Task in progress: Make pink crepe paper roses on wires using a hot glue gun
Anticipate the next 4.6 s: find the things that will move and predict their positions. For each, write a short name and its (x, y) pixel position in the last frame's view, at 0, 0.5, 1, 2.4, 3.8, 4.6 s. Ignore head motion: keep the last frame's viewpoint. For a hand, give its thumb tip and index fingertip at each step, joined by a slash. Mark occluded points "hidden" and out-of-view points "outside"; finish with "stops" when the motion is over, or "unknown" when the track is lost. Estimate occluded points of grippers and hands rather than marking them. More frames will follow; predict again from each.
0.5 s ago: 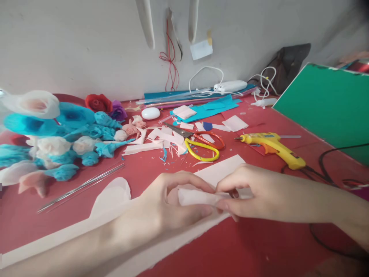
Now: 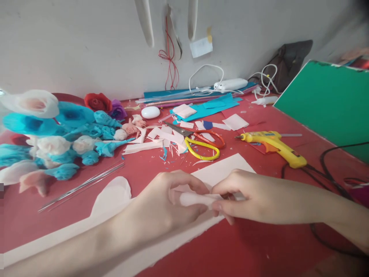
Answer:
pale pink crepe paper rose on a wire: (192, 199) (195, 196) (186, 171) (188, 186) (182, 167) (187, 185)
left hand: (212, 206)/(211, 203) (204, 202)/(208, 197) (196, 171)/(193, 172) (207, 188)/(212, 180) (192, 165)/(197, 164) (201, 183)/(208, 185)
right hand: (215, 205)/(229, 220) (221, 206)/(225, 209) unknown

